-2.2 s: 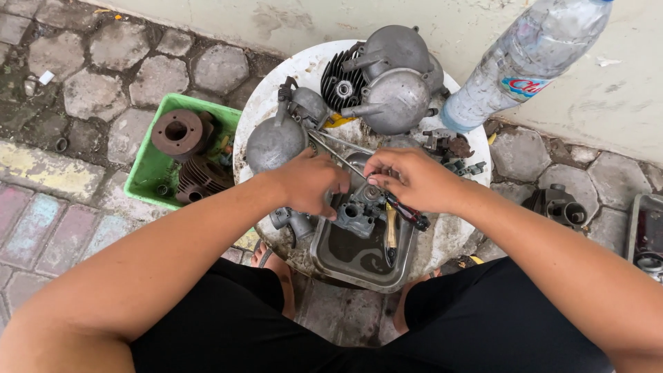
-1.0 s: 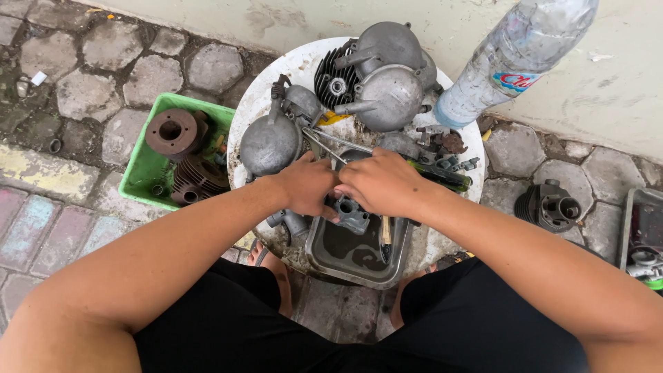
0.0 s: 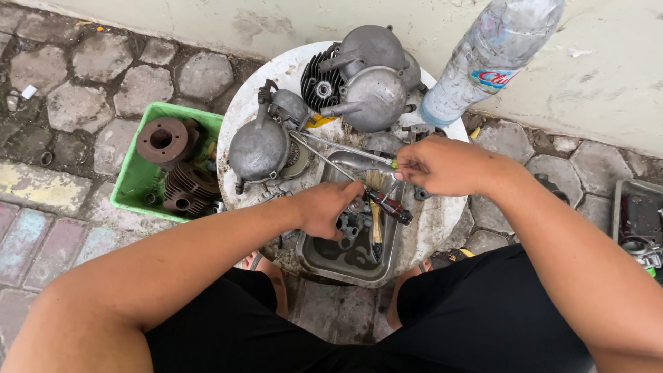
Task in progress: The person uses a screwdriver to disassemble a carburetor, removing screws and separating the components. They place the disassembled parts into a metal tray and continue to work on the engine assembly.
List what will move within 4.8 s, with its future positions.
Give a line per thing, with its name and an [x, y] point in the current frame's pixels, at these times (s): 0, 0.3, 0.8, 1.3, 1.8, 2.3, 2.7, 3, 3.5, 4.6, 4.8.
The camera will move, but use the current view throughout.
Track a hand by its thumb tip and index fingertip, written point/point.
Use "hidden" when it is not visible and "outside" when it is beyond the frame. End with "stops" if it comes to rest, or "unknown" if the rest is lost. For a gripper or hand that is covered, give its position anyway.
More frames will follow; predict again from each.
blue-gray carburetor body: [352, 220] [352, 222] [352, 220] [351, 221] [353, 220] [352, 220] [350, 217] [350, 220] [354, 208] [335, 204] [332, 199]
left hand: [340, 239]/[358, 195] [341, 238]/[358, 197] [342, 235]/[355, 196] [342, 235]/[354, 183] [345, 237]/[353, 195] [346, 238]/[353, 191] [346, 238]/[351, 195] [346, 238]/[352, 194] [354, 235]/[357, 193] [346, 169]/[357, 211] [335, 158]/[360, 205]
right hand: [406, 173]/[408, 182] [408, 176]/[406, 180] [381, 189]/[379, 186] [365, 200]/[368, 198] [370, 210]/[370, 194] [367, 201]/[371, 199] [367, 197]/[373, 199] [356, 211]/[361, 184] [403, 198]/[393, 169] [402, 159]/[401, 155] [400, 162]/[390, 167]

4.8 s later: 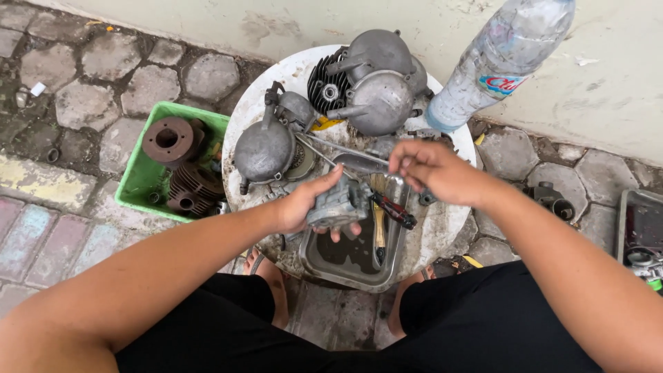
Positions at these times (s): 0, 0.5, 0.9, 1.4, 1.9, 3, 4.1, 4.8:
blue-gray carburetor body: [339, 203] [341, 210] [340, 205] [338, 202] [337, 202] [340, 197] [337, 186] [335, 188]
small metal wrench: hidden [393, 181] [385, 188] [374, 190] [378, 190] [374, 186] [381, 194] [373, 209]
left hand: [343, 163]/[366, 210] [344, 191]/[357, 198] [349, 183]/[364, 188] [336, 179]/[348, 181] [348, 179]/[361, 194] [348, 176]/[362, 178] [316, 147]/[362, 190] [316, 147]/[362, 186]
right hand: [407, 168]/[397, 173] [419, 185]/[400, 181] [412, 192]/[396, 192] [405, 192]/[386, 189] [413, 185]/[394, 181] [405, 184]/[393, 186] [409, 201]/[397, 198] [403, 216]/[384, 207]

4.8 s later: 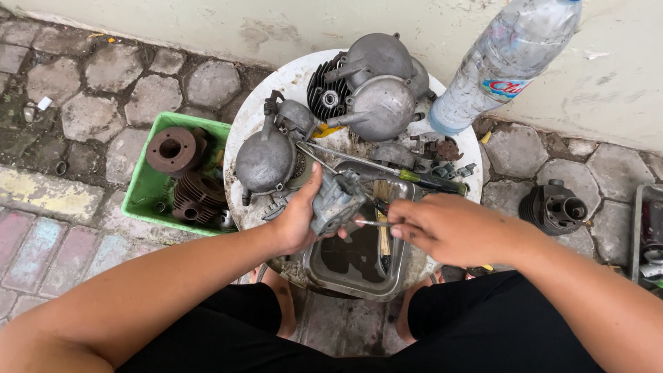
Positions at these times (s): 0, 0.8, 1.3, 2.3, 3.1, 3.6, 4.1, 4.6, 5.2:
blue-gray carburetor body: [336, 202] [341, 197] [345, 195] [341, 194] [355, 226] [347, 169] [336, 151] [330, 145] [330, 146]
small metal wrench: [374, 223] [356, 230] [368, 229] [365, 223] [373, 190] [378, 171] hidden hidden hidden
left hand: [314, 161]/[363, 198] [319, 162]/[360, 187] [329, 163]/[327, 175] [320, 162]/[335, 178] [365, 231]/[339, 204] [359, 190]/[336, 147] [326, 168]/[339, 132] [324, 158]/[327, 117] [345, 169]/[361, 127]
right hand: [405, 230]/[385, 220] [368, 234]/[362, 238] [366, 238]/[359, 237] [365, 230]/[365, 228] [399, 225]/[398, 211] [376, 186]/[375, 144] [400, 139]/[398, 135] [399, 168]/[397, 156] [400, 268]/[385, 260]

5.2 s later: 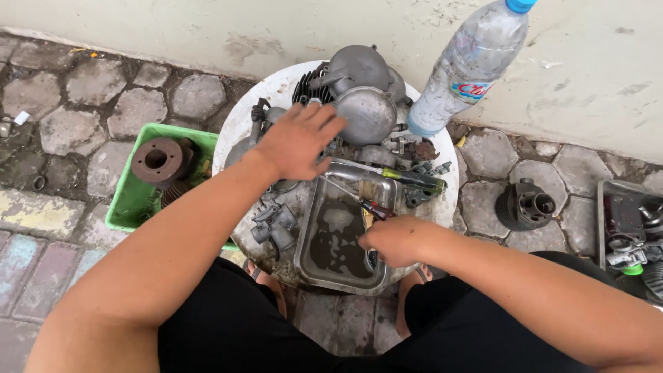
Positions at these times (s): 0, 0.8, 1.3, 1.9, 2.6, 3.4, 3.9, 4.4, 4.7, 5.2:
silver carburetor with round throat: [273, 225] [273, 225] [273, 225] [273, 225] [279, 231] [276, 222] [291, 219] [334, 214] [342, 209] [350, 211]
red-handled screwdriver: [374, 209] [374, 209] [374, 209] [374, 209] [374, 209] [347, 216] [417, 159] [430, 153] [437, 154] [414, 162]
left hand: [329, 165]/[342, 126] [345, 189]/[350, 180] [308, 160]/[317, 131] [300, 160]/[312, 131] [285, 243]/[269, 205] [293, 237]/[269, 209] [291, 239]/[291, 207] [329, 236]/[321, 212] [343, 235]/[339, 178] [344, 231]/[357, 188]
right hand: [384, 256]/[370, 251] [401, 158]/[398, 135] [371, 129]/[387, 98] [367, 132]/[375, 104] [344, 219]/[354, 200] [338, 241]/[352, 224] [421, 171]/[423, 159] [434, 166]/[437, 158] [443, 167]/[445, 161] [420, 173]/[410, 163]

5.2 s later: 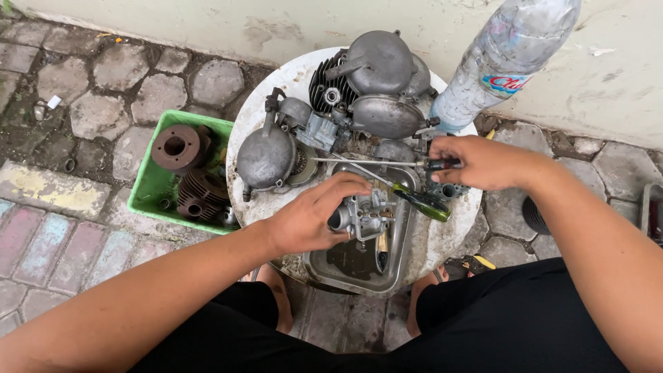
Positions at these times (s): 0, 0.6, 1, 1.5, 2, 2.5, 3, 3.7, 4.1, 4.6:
silver carburetor with round throat: [362, 214] [346, 200] [343, 205] [339, 217] [340, 211] [342, 207] [343, 195] [332, 196] [333, 195] [348, 230]
red-handled screwdriver: [435, 165] [393, 139] [370, 142] [365, 146] [367, 184] stops
green and black screwdriver: [421, 203] [421, 203] [421, 203] [421, 203] [417, 207] [410, 200] [422, 193] [441, 160] [488, 135] [600, 95]
left hand: [355, 233]/[371, 190] [347, 184]/[352, 190] [337, 181]/[350, 205] [347, 221]/[343, 201] [339, 227]/[337, 194] [338, 227]/[337, 195] [344, 216]/[338, 186] [338, 208]/[326, 176] [340, 205]/[328, 173] [353, 241]/[341, 214]
right hand: [442, 174]/[431, 162] [388, 150]/[395, 134] [376, 153]/[376, 131] [383, 172]/[376, 149] [394, 196]/[391, 189] [415, 220]/[422, 202] [427, 207]/[432, 206] [431, 178]/[433, 153] [489, 138]/[507, 115] outside/[603, 78]

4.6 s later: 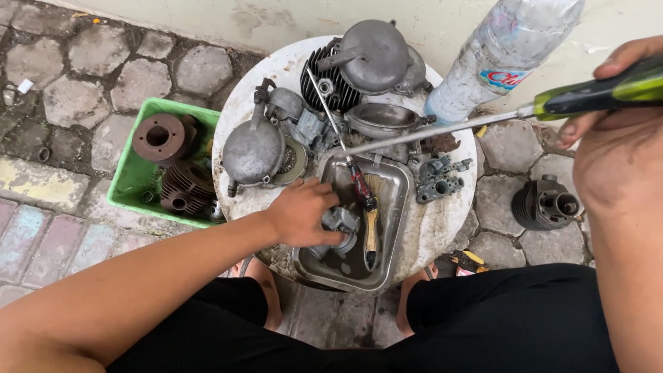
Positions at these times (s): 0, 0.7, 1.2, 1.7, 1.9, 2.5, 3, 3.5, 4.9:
green and black screwdriver: [601, 93] [574, 119] [546, 115] [531, 118] [531, 117] [529, 121] [528, 122] [523, 120] hidden
left hand: [343, 239]/[332, 211] [347, 232]/[350, 201] [336, 231]/[334, 222] [336, 229]/[332, 226] [335, 231]/[332, 227] [335, 230]/[334, 226] [335, 229]/[332, 226] [335, 230]/[332, 226] [339, 241]/[351, 211]
right hand: outside/[604, 76] [649, 111]/[583, 101] [616, 95]/[559, 99] [597, 89]/[559, 70] [599, 89]/[556, 75] [600, 86]/[578, 55] stops

